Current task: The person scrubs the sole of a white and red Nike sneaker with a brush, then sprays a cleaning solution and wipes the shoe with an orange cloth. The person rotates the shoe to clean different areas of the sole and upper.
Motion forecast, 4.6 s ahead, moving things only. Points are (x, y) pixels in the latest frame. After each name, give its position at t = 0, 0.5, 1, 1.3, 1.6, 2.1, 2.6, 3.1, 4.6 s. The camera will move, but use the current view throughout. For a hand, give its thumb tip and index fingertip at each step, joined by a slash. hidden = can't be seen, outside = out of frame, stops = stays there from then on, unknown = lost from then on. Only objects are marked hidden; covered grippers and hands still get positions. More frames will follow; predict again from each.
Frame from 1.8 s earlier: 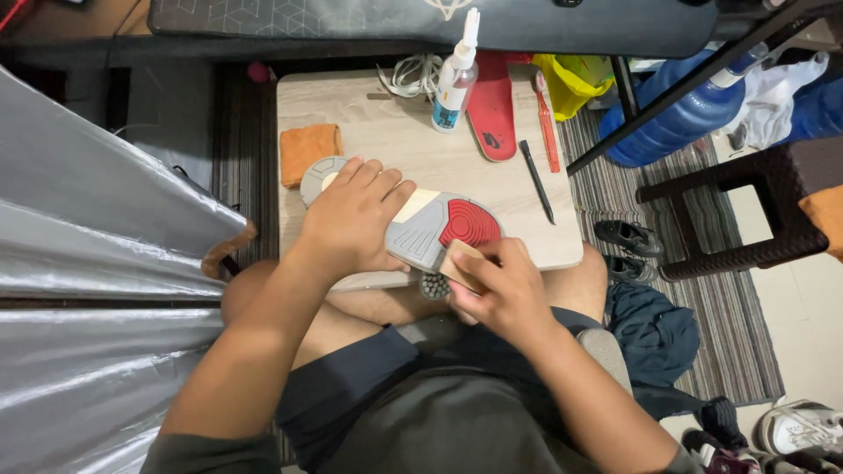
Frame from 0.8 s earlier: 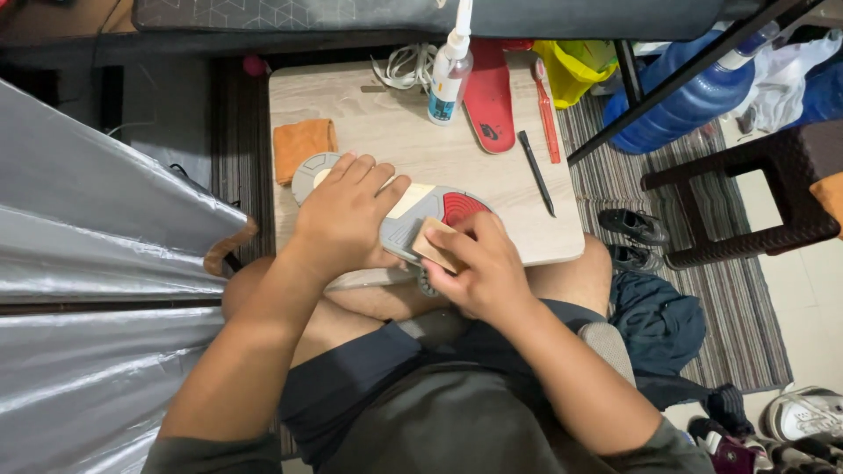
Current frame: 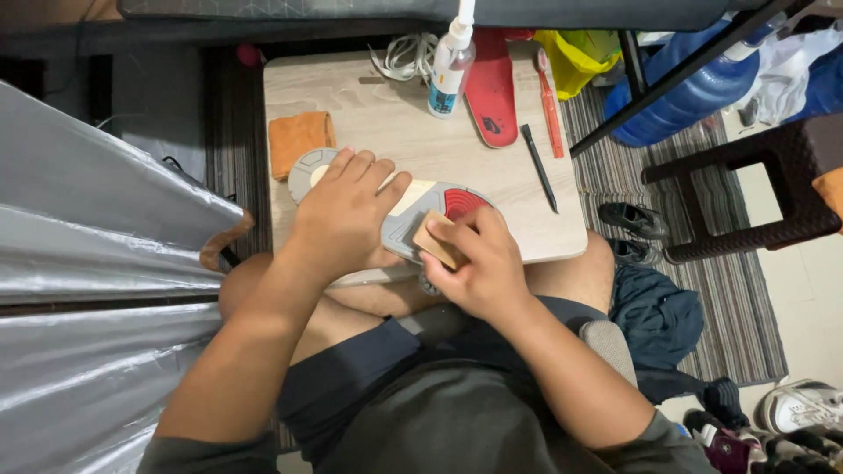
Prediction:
wooden scrub brush: (441, 240) (479, 266) (459, 263) (430, 225) (463, 270) (460, 273) (440, 255) (471, 274) (412, 243)
right hand: (423, 253)/(430, 227) (458, 278)/(466, 251) (440, 276)/(448, 251) (413, 236)/(419, 209) (446, 283)/(453, 258) (442, 285)/(450, 264) (427, 267)/(432, 248) (457, 287)/(459, 271) (399, 258)/(400, 239)

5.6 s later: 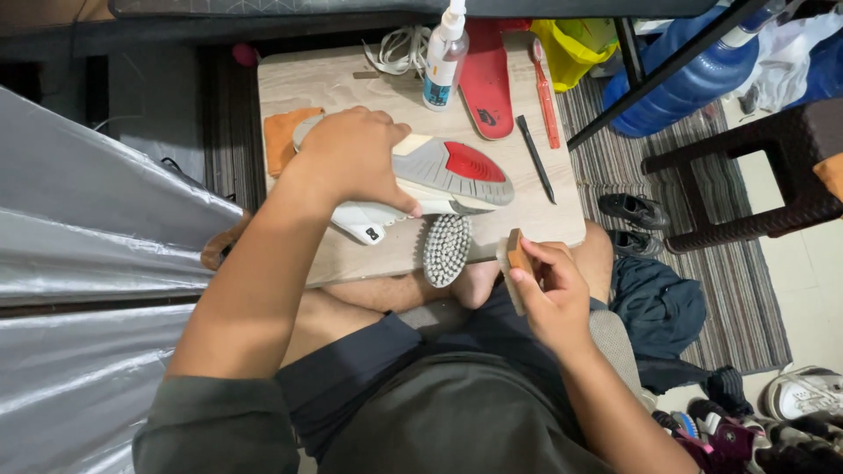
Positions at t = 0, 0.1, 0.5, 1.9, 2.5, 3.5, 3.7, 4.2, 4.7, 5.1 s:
white and red Nike sneaker: (402, 178) (404, 176) (404, 176) (392, 175) (391, 177) (385, 219) (380, 218) (367, 216) stops
wooden scrub brush: (515, 270) (516, 271) (528, 261) (512, 229) (517, 214) (517, 214) (504, 204) (395, 179) (399, 174) (428, 187)
left hand: (418, 212)/(403, 132) (421, 209)/(403, 128) (419, 205)/(400, 128) (381, 199)/(373, 115) (348, 228)/(295, 114) (348, 194)/(307, 188) (350, 193)/(305, 183) (360, 200)/(301, 177) (348, 212)/(302, 180) (349, 215)/(304, 180)
right hand: (509, 271)/(521, 240) (512, 273)/(523, 241) (526, 256)/(530, 225) (519, 220)/(518, 190) (532, 192)/(520, 174) (528, 196)/(517, 175) (504, 200)/(508, 168) (384, 192)/(384, 157) (395, 197)/(379, 162) (428, 216)/(406, 176)

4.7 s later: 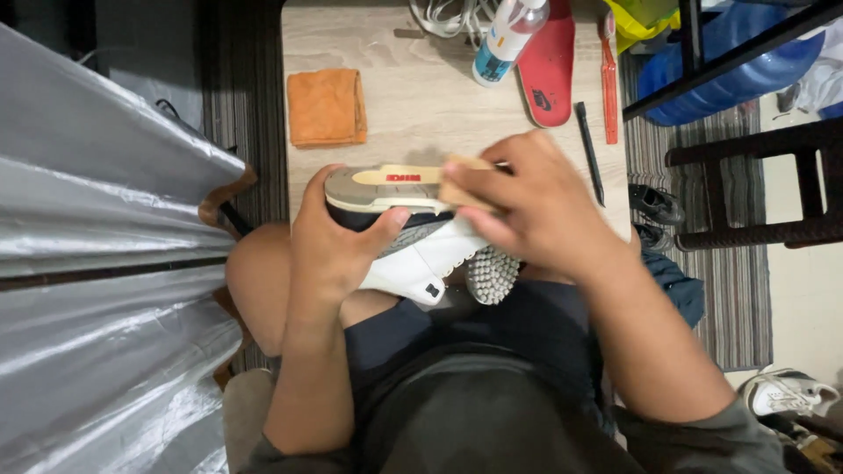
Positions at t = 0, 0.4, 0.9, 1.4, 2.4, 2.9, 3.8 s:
white and red Nike sneaker: (424, 221) (426, 225) (426, 246) (430, 228) (431, 236) (432, 232) (442, 231)
wooden scrub brush: (470, 186) (502, 205) (423, 203) (477, 216) (467, 225) (479, 220) (525, 178)
left hand: (401, 219)/(348, 171) (403, 223)/(351, 172) (403, 238)/(350, 177) (407, 238)/(358, 171) (405, 240)/(363, 172) (417, 232)/(358, 160) (414, 230)/(353, 163)
right hand: (462, 212)/(450, 169) (493, 236)/(480, 192) (419, 237)/(394, 190) (486, 244)/(453, 202) (492, 255)/(452, 241) (488, 247)/(464, 244) (524, 197)/(512, 175)

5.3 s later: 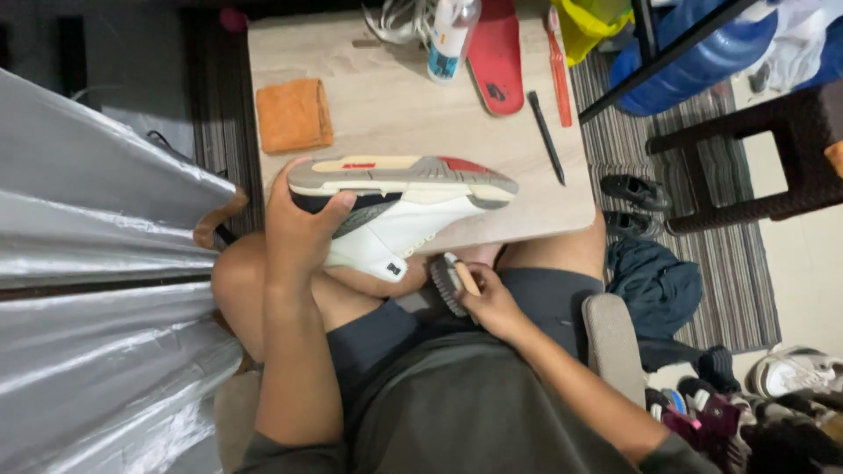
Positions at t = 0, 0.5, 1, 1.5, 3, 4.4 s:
white and red Nike sneaker: (398, 203) (396, 202) (378, 188) (367, 199) (409, 188) (410, 192)
wooden scrub brush: (465, 279) (451, 266) (550, 232) (525, 174) (493, 217) (483, 187)
white oval scrub brush: (448, 286) (442, 279) (506, 262) (471, 218) hidden hidden
left hand: (369, 193)/(317, 157) (363, 194)/(314, 158) (309, 206)/(270, 161) (293, 241)/(246, 167) (439, 253)/(422, 135) (447, 242)/(418, 145)
right hand: (446, 289)/(456, 265) (447, 292)/(466, 264) (529, 260)/(521, 236) (491, 194)/(502, 184) (491, 241)/(498, 190) (467, 200)/(490, 167)

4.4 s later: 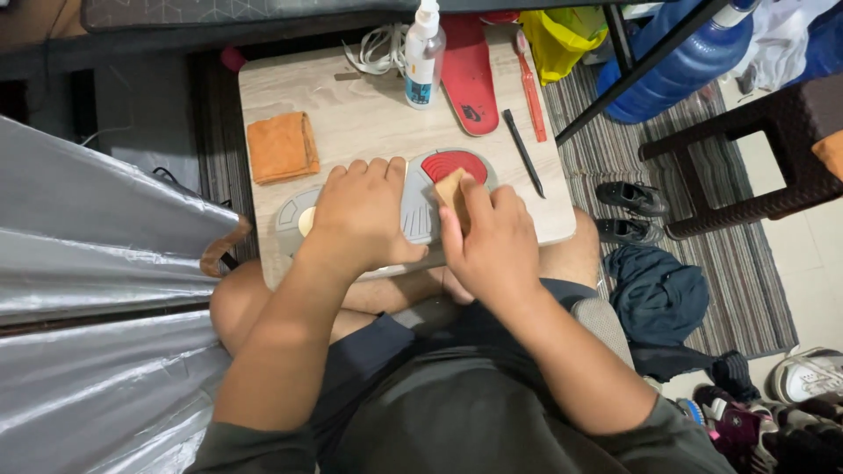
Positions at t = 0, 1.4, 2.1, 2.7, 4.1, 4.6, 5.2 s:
wooden scrub brush: (456, 198) (474, 233) (454, 234) (527, 220) hidden (507, 204) (507, 204)
spray bottle with blue label: (423, 58) (423, 58) (423, 58) (423, 58) (424, 43) (553, 168) (489, 309)
left hand: (427, 252)/(394, 162) (417, 247)/(394, 160) (411, 250)/(391, 159) (400, 254)/(389, 154) (397, 237)/(393, 152) (402, 249)/(392, 158) (410, 251)/(391, 157)
right hand: (441, 211)/(461, 178) (464, 252)/(483, 218) (443, 255)/(457, 220) (536, 200)/(531, 196) (414, 46)/outside (572, 120)/(563, 78) (478, 261)/(465, 247)

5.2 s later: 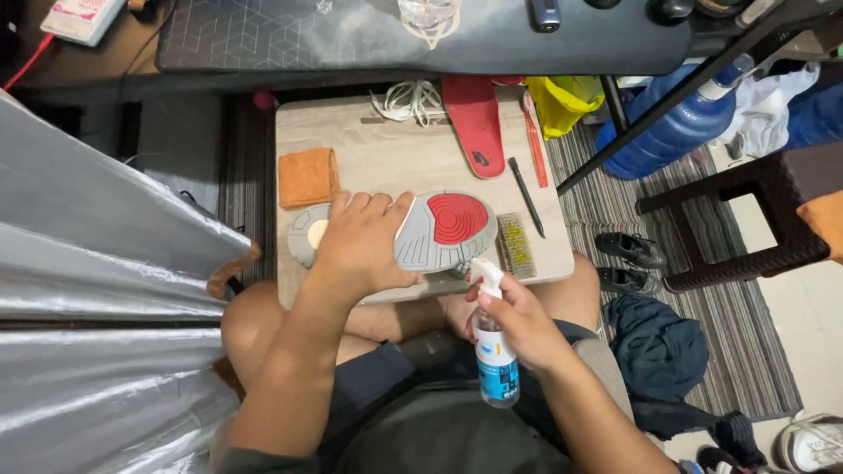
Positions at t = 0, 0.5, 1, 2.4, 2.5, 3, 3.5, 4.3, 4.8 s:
wooden scrub brush: (516, 245) (516, 245) (516, 245) (516, 245) (516, 245) (551, 253) (451, 252) (473, 264) (459, 273)
spray bottle with blue label: (494, 342) (482, 338) (554, 229) (441, 122) stops
right hand: (484, 295)/(473, 281) (463, 293)/(455, 284) (549, 198)/(559, 164) (507, 272)/(553, 234) (493, 288)/(540, 242) (531, 264)/(596, 228) (433, 264)/(454, 244) (464, 274)/(473, 248) (449, 288)/(454, 259)

